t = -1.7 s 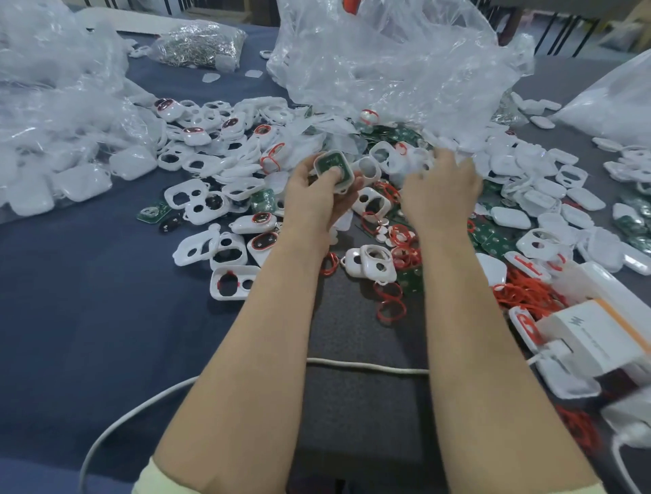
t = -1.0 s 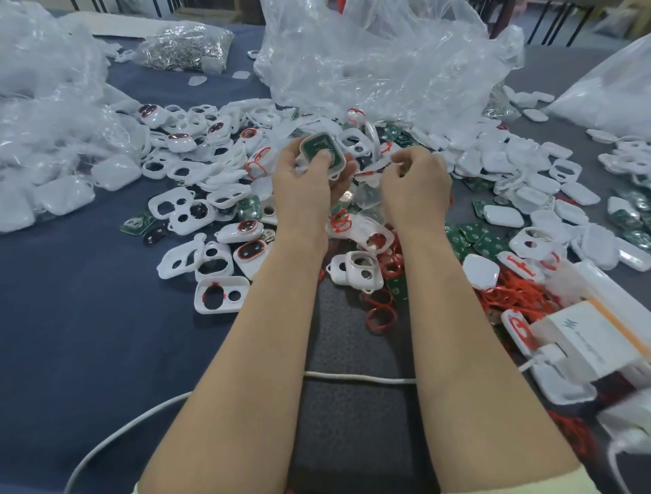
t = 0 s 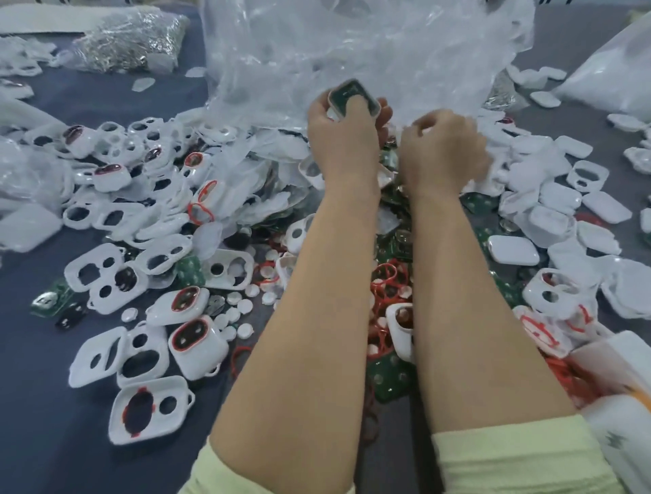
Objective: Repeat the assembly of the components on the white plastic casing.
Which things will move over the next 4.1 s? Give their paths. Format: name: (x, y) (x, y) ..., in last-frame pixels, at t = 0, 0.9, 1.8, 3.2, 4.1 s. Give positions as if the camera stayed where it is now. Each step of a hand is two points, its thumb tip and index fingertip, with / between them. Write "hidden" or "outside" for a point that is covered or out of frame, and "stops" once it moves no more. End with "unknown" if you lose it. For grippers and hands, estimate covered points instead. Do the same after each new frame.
white casing with green circuit board: (353, 100) (221, 141) (261, 208) (295, 222) (282, 212)
plain white back cover: hidden hidden (321, 212) (349, 198) (330, 225)
left hand: (357, 111)/(343, 92) (225, 142)/(220, 122) (265, 209)/(257, 190) (296, 220)/(294, 204) (268, 213)/(276, 193)
right hand: (421, 121)/(422, 120) (307, 186)/(293, 149) (333, 213)/(332, 179) (372, 195)/(368, 175) (290, 229)/(307, 206)

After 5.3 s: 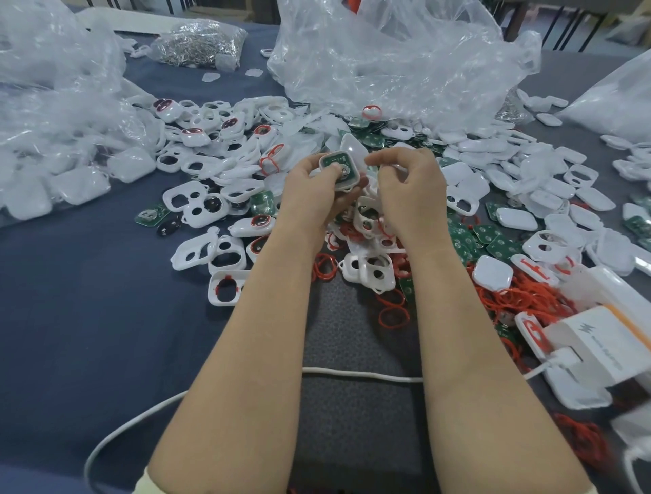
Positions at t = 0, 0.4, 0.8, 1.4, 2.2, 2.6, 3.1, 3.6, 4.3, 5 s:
plain white back cover: (384, 177) (373, 179) (376, 179) (392, 173) (387, 162) (382, 158) (350, 169) (343, 164) stops
left hand: (335, 169)/(336, 158) (327, 163)/(341, 157) (328, 166)/(338, 159) (342, 172)/(339, 156) (333, 165)/(340, 157) (334, 165)/(338, 156) (326, 165)/(341, 155) (324, 170)/(332, 153) (325, 166)/(337, 145) (328, 165)/(339, 146)
right hand: (385, 164)/(365, 155) (344, 173)/(351, 162) (353, 171)/(352, 165) (397, 156)/(412, 133) (391, 165)/(402, 145) (386, 163)/(392, 145) (358, 166)/(357, 151) (331, 167)/(352, 152) (342, 168)/(349, 156) (339, 172)/(347, 161)

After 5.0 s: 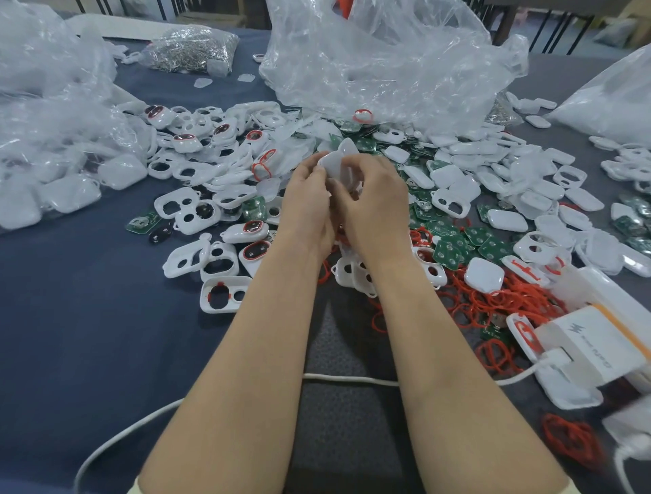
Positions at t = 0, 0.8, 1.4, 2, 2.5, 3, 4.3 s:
white casing with green circuit board: (334, 171) (334, 170) (329, 167) (328, 166) (359, 173) (362, 166) (356, 158)
plain white back cover: (336, 166) (337, 165) (330, 162) (328, 161) (359, 171) (363, 165) (357, 154)
left hand: (321, 170)/(331, 151) (322, 169)/(330, 150) (325, 161)/(329, 153) (317, 166)/(322, 154) (360, 168)/(361, 150) (355, 167)/(352, 174) (348, 156)/(350, 154)
right hand: (331, 177)/(340, 166) (335, 173)/(341, 161) (330, 167)/(333, 164) (321, 170)/(324, 169) (366, 159)/(364, 158) (375, 156)/(373, 156) (358, 151)/(351, 152)

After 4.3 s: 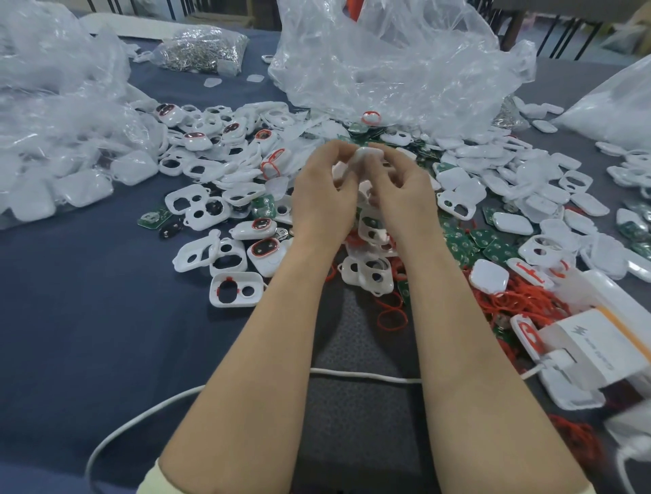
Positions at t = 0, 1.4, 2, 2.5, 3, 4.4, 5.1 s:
white casing with green circuit board: (364, 159) (362, 162) (365, 162) (374, 181) (351, 168) hidden hidden
left hand: (357, 157)/(359, 155) (356, 168)/(359, 169) (351, 164)/(360, 163) (363, 170)/(376, 172) (336, 147)/(342, 151) (111, 120)/(115, 111) (348, 157)/(351, 156)
right hand: (367, 152)/(360, 152) (370, 170)/(363, 168) (368, 171)/(369, 167) (378, 165)/(376, 169) (359, 157)/(357, 163) (186, 120)/(193, 127) (401, 193)/(398, 194)

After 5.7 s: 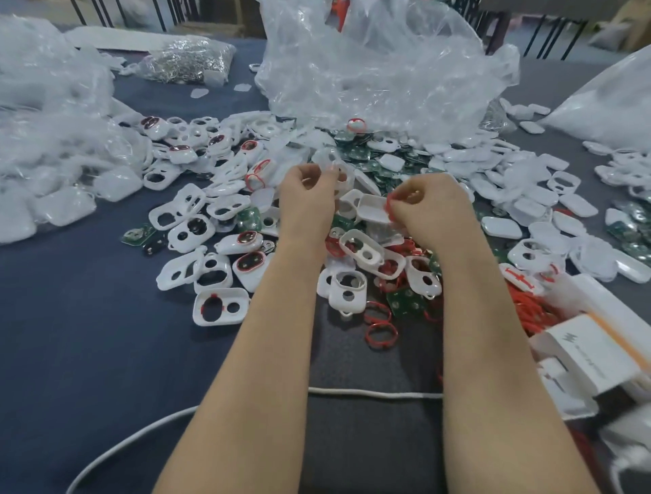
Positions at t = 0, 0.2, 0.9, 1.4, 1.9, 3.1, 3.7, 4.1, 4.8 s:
white front casing with two holes: (332, 171) (334, 169) (341, 183) (339, 187) (339, 190) (347, 172) (362, 170) (296, 156) (145, 102)
red oval ring: (389, 207) (362, 182) (353, 181) (350, 184) (347, 187) (349, 180) (362, 179) (298, 165) (158, 114)
left hand: (332, 168)/(329, 170) (332, 169)/(330, 173) (342, 176)/(344, 178) (335, 181)/(334, 176) (331, 179)/(334, 175) (345, 189)/(342, 176) (352, 169)/(348, 163) (286, 154)/(291, 166) (137, 118)/(158, 115)
right hand: (386, 200)/(381, 201) (371, 188)/(353, 179) (365, 180)/(359, 176) (363, 181)/(354, 176) (360, 180)/(351, 179) (351, 183)/(348, 177) (374, 159)/(359, 172) (338, 167)/(335, 165) (163, 222)/(162, 205)

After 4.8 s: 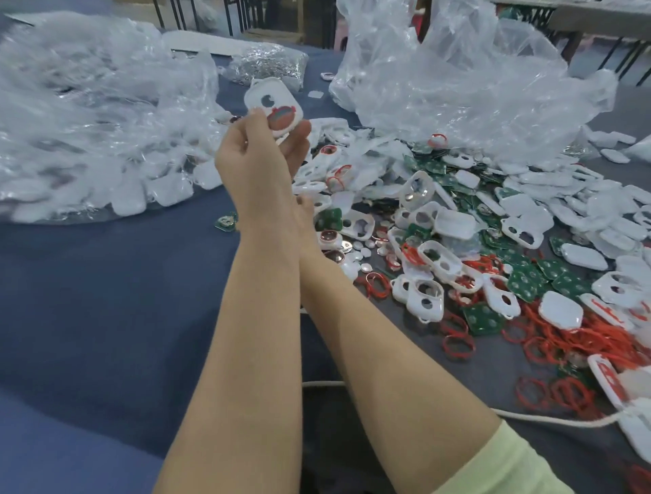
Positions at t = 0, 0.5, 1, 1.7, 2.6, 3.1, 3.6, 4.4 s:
white front casing with two holes: (273, 106) (428, 184) (415, 189) (422, 182) (430, 195) stops
red oval ring: (281, 117) (429, 192) (423, 196) (431, 188) hidden hidden hidden hidden
black oval insert: hidden (465, 188) (455, 182) (436, 197) stops
left hand: (262, 118)/(281, 117) (415, 184)/(428, 189) (417, 201)/(408, 189) (415, 186)/(420, 192) (402, 200)/(420, 188) (431, 196)/(432, 192) (433, 197)/(443, 189) (435, 203)/(437, 199)
right hand: (252, 213)/(250, 197) (467, 191)/(470, 179) (453, 185)/(461, 183) (444, 197)/(448, 190) (449, 194)/(455, 192) (449, 191)/(451, 188) (442, 192)/(442, 195) (446, 191)/(447, 198)

